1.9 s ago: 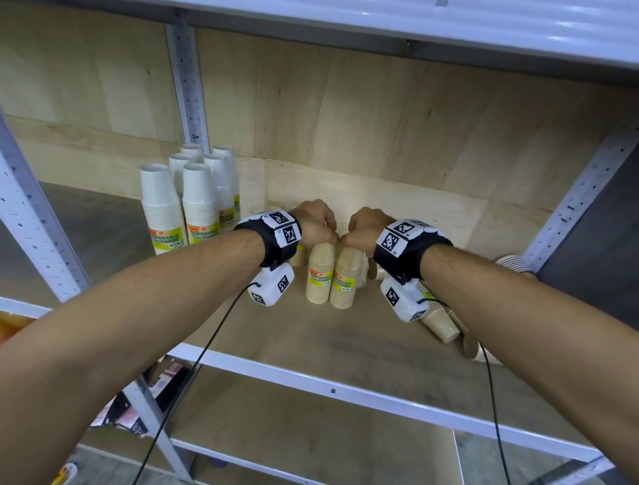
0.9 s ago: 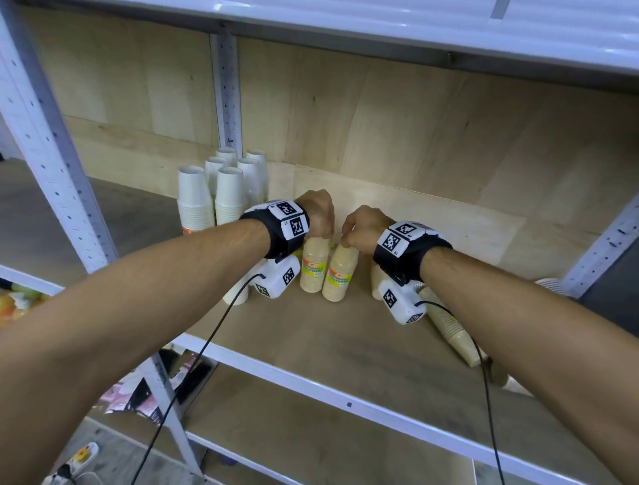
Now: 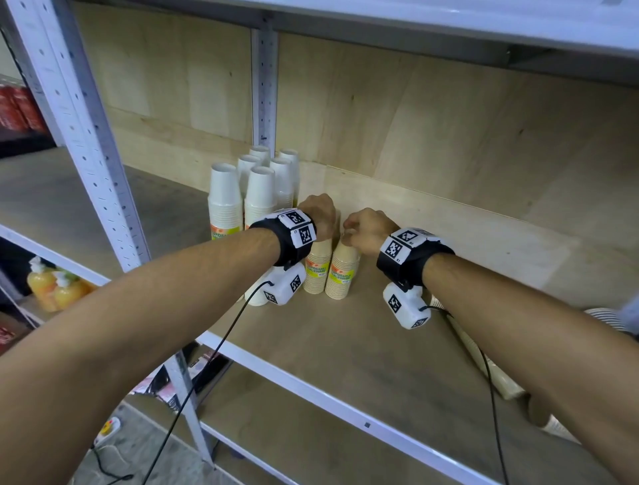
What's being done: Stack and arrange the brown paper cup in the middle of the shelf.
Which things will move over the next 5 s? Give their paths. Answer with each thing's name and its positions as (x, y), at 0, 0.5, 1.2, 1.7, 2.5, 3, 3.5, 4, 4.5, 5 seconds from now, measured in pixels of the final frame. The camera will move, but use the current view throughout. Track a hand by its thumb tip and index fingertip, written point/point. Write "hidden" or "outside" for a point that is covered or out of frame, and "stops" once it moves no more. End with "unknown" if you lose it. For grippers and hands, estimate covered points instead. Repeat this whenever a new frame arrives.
stack of brown paper cups: (316, 268) (325, 238) stops
stack of brown paper cups: (341, 271) (365, 247) stops
stack of brown paper cups: hidden (409, 290) (409, 290) (416, 274) (422, 276) (423, 285) (423, 296) (423, 305) (426, 306) (430, 307)
stack of brown paper cups: (484, 360) (484, 360) (484, 360) (484, 330) (479, 331) (487, 320) (475, 323) stops
left hand: (332, 226)/(328, 217) (355, 211)/(357, 207) (431, 283)/(425, 259) (424, 305)/(406, 270) (415, 308)/(407, 280) (412, 266)/(407, 253) (442, 264)/(437, 258) (455, 276)/(442, 269) (460, 275)/(447, 266) (460, 276)/(450, 268)
right hand: (347, 238)/(345, 232) (377, 236)/(377, 225) (477, 319)/(486, 308) (479, 357)/(490, 333) (464, 360)/(487, 333) (490, 324)/(499, 309) (471, 301)/(478, 279) (462, 285)/(483, 287) stops

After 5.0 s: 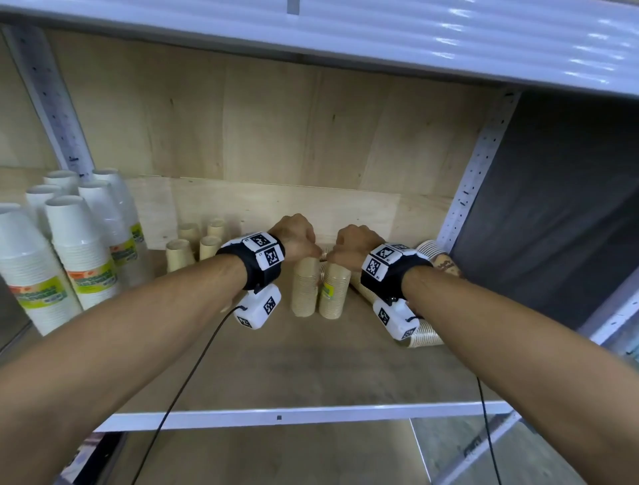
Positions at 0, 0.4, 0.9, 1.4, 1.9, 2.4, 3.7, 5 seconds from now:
stack of brown paper cups: (305, 287) (305, 288) (307, 289) (307, 290) (279, 296) (189, 304) (174, 287) (174, 287)
stack of brown paper cups: (333, 290) (335, 291) (336, 291) (336, 291) (326, 296) (232, 307) (210, 275) (210, 275)
stack of brown paper cups: (363, 287) (363, 287) (363, 287) (363, 287) (363, 287) (363, 287) (363, 287) (411, 305)
stack of brown paper cups: (425, 336) (425, 336) (425, 336) (425, 336) (425, 336) (425, 336) (425, 336) (438, 329)
left hand: (320, 251)/(312, 247) (321, 252)/(315, 244) (321, 251)/(321, 240) (323, 253)/(325, 246) (287, 257)/(293, 255) (198, 265)/(203, 262) (235, 219)/(237, 214) (395, 318)/(405, 299)
right hand: (326, 257)/(340, 253) (323, 257)/(341, 253) (328, 256)/(342, 251) (338, 254)/(341, 249) (323, 256)/(325, 252) (232, 271)/(235, 263) (251, 226)/(259, 219) (451, 346)/(447, 316)

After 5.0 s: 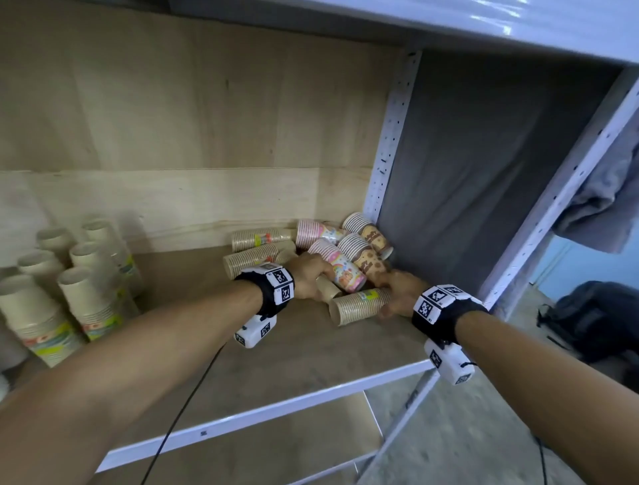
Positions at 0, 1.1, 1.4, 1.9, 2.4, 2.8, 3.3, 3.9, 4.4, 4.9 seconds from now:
stack of brown paper cups: (326, 289) (322, 273) (284, 276) (256, 295) (258, 296) (259, 295) (261, 301) (264, 302) (264, 301) (238, 314)
stack of brown paper cups: (359, 306) (349, 305) (332, 301) (297, 300) (294, 301) (294, 300) (295, 302) (296, 303) (297, 300) (277, 307)
left hand: (323, 299)/(332, 278) (315, 281)/(318, 261) (298, 262)/(294, 247) (272, 273)/(266, 260) (276, 266)/(281, 243) (283, 259)/(277, 242) (285, 256)/(278, 241) (285, 259)/(288, 247) (284, 260)/(286, 249) (257, 269)/(256, 258)
right hand: (379, 317)/(375, 288) (379, 300)/(370, 282) (347, 286)/(339, 266) (308, 282)/(300, 262) (290, 271)/(295, 253) (294, 273)/(292, 256) (294, 267)/(304, 254) (294, 262)/(306, 258) (296, 264)/(304, 254) (278, 267)/(278, 258)

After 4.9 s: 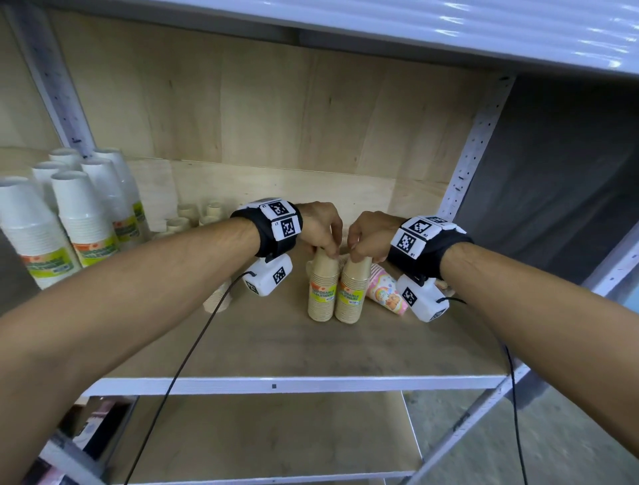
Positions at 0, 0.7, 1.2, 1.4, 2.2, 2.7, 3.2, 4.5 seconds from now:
stack of brown paper cups: (323, 286) (226, 299) (157, 305) (155, 307) (154, 286) stops
stack of brown paper cups: (352, 289) (263, 296) (198, 300) (195, 304) (189, 266) stops
stack of brown paper cups: (322, 269) (322, 269) (322, 269) (322, 269) (322, 269) (322, 269) (322, 269) (338, 257)
left hand: (337, 255)/(337, 247) (230, 262)/(232, 251) (154, 273)/(157, 256) (154, 277)/(157, 258) (180, 219)/(181, 205) (293, 207)/(292, 194) (328, 245)/(328, 228) (331, 274)/(327, 257)
right hand: (355, 256)/(355, 250) (259, 260)/(258, 254) (185, 274)/(187, 263) (181, 279)/(185, 266) (215, 231)/(219, 217) (322, 200)/(326, 190) (352, 228)/(350, 210) (341, 251)/(337, 238)

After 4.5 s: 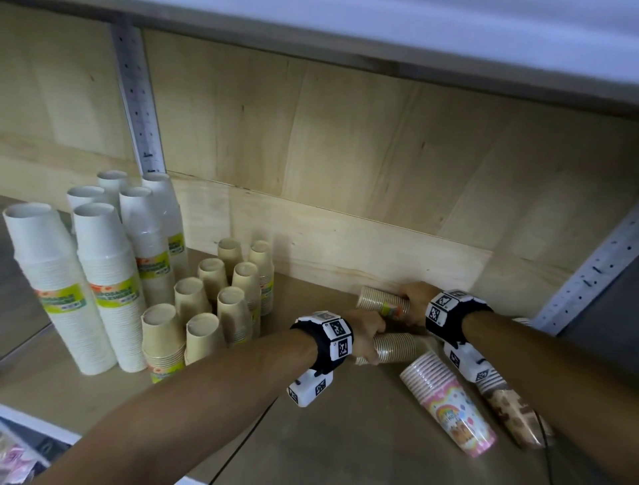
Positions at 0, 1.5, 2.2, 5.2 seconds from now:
stack of brown paper cups: (393, 348) (378, 339) (332, 326) (324, 361)
stack of brown paper cups: (385, 304) (385, 287) (366, 345) (357, 368)
left hand: (379, 362)/(379, 333) (350, 363)/(353, 335) (332, 366)/(328, 319) (354, 317)/(349, 297)
right hand: (398, 325)/(397, 305) (402, 305)/(405, 285) (375, 322)/(379, 294) (361, 325)/(367, 313)

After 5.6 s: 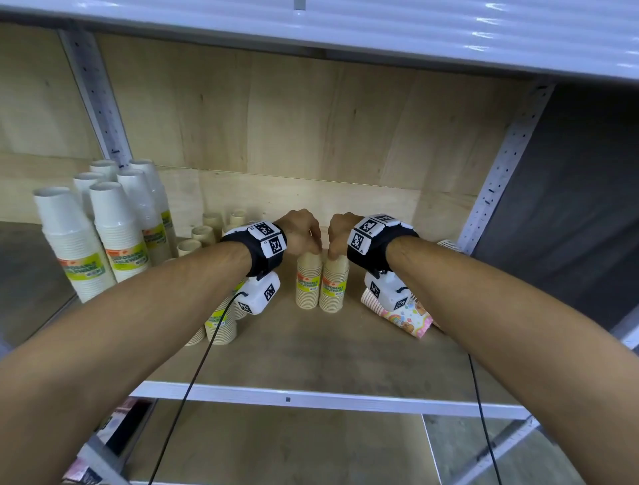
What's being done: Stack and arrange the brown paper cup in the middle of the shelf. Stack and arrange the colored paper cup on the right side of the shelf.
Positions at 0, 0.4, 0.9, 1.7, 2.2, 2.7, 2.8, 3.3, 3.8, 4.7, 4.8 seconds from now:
stack of brown paper cups: (309, 280) (306, 280) (253, 314) (158, 343) (155, 345) (165, 302) stops
stack of brown paper cups: (333, 283) (334, 284) (297, 311) (204, 338) (201, 339) (199, 312) stops
pack of pink patterned cups: (399, 313) (399, 313) (399, 313) (399, 313) (399, 313) (399, 313) (399, 313) (399, 313) (415, 318) (407, 312) (404, 309)
left hand: (319, 249)/(319, 243) (314, 253)/(320, 243) (257, 272)/(266, 266) (163, 305)/(171, 286) (164, 293)/(174, 273) (268, 235)/(272, 214) (299, 239)/(304, 218) (394, 291)/(401, 270) (417, 327)/(426, 306) (405, 324)/(418, 300) (405, 321)/(417, 295)
right hand: (332, 250)/(340, 248) (332, 255)/(338, 249) (291, 276)/(300, 264) (187, 313)/(204, 297) (179, 310)/(204, 292) (296, 237)/(312, 224) (329, 239)/(344, 226) (430, 294)/(445, 279) (434, 322)/(438, 292) (457, 318)/(454, 294) (457, 314)/(454, 291)

